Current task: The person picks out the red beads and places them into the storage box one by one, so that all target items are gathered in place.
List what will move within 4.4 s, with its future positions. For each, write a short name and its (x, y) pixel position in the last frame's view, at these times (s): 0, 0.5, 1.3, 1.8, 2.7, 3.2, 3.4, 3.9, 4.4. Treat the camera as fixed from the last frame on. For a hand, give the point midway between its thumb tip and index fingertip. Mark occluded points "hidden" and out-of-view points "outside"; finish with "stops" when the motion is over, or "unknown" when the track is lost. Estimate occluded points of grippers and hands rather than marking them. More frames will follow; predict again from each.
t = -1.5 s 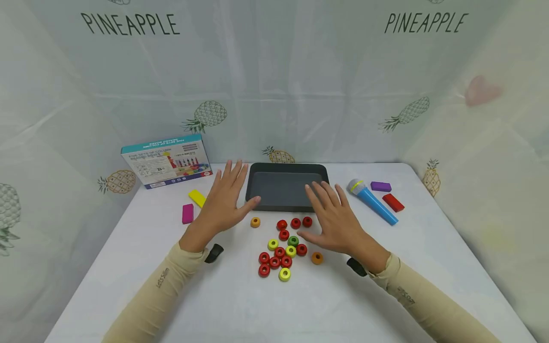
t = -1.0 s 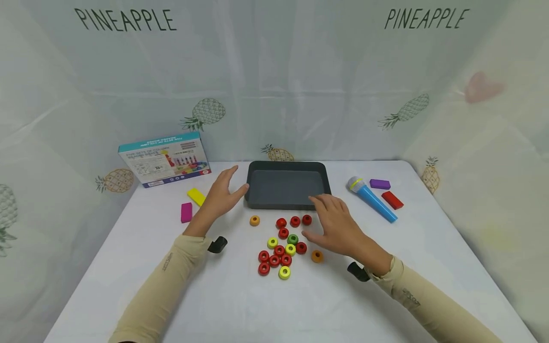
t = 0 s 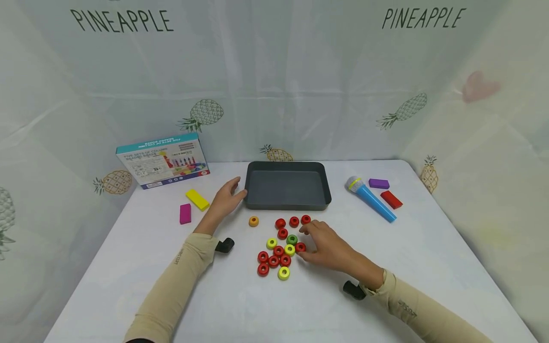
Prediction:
red bead: (300, 248) (300, 248) (299, 247) (300, 244) (307, 224) (309, 212) (309, 207) (309, 199) (310, 195)
right hand: (301, 247) (300, 252) (300, 252) (300, 250) (308, 228) (311, 216) (311, 212) (311, 201) (312, 197)

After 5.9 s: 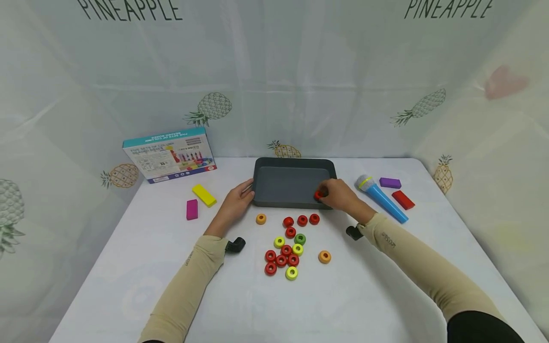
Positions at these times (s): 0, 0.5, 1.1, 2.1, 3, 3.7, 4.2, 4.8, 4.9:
red bead: (314, 219) (314, 219) (314, 219) (314, 219) (313, 219) (314, 210) (314, 203) (317, 190) (318, 187)
right hand: (323, 197) (322, 195) (321, 198) (315, 221) (314, 221) (315, 214) (315, 206) (318, 190) (318, 188)

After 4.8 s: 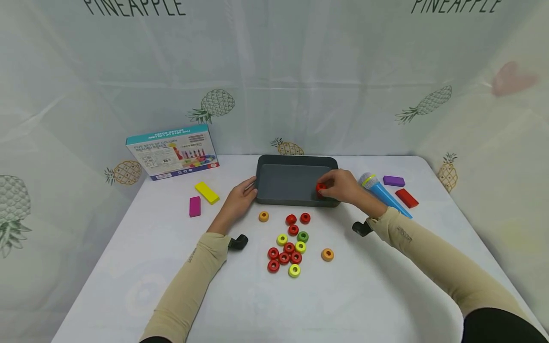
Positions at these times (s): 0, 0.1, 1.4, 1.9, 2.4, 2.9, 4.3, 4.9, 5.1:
right hand: (322, 188) (322, 186) (321, 183) (321, 183) (321, 183) (322, 181) (314, 199) (310, 220) (310, 220)

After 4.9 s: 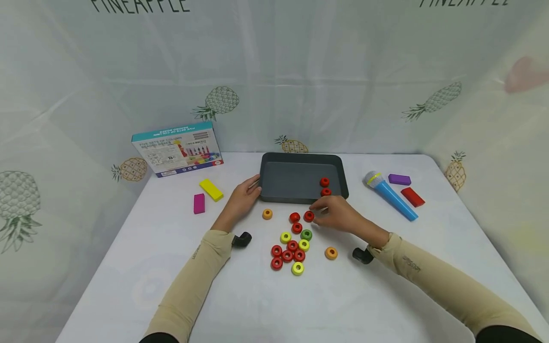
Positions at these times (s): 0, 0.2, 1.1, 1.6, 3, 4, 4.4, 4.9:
red bead: (309, 216) (309, 216) (308, 218) (310, 211) (313, 189) stops
right hand: (314, 218) (314, 218) (313, 220) (313, 215) (317, 191) stops

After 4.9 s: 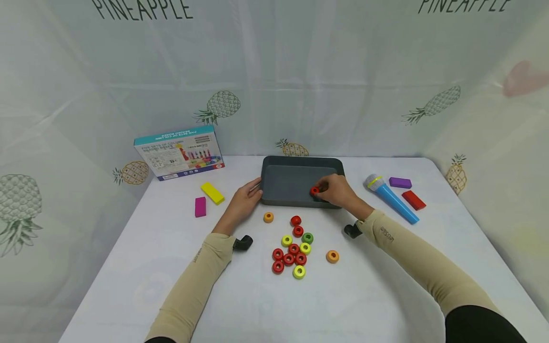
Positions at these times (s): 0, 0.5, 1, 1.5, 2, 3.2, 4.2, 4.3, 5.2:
red bead: (296, 221) (296, 221) (296, 221) (296, 221) (296, 221) (298, 218) (297, 201) (297, 199) (299, 182)
right hand: (318, 193) (319, 189) (315, 191) (302, 207) (294, 221) (297, 221) (299, 202) (299, 201) (301, 182)

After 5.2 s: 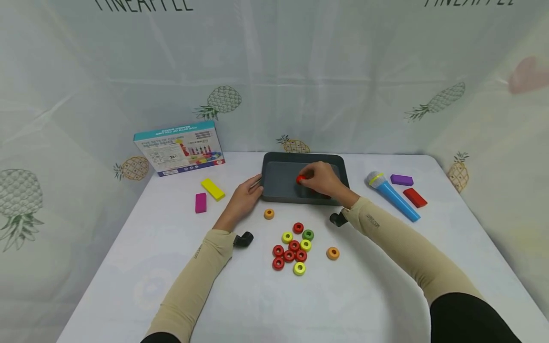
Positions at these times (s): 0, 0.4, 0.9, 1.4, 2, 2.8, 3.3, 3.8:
right hand: (302, 179) (303, 180) (305, 180) (305, 180) (301, 193) (296, 228) (295, 233) (296, 233)

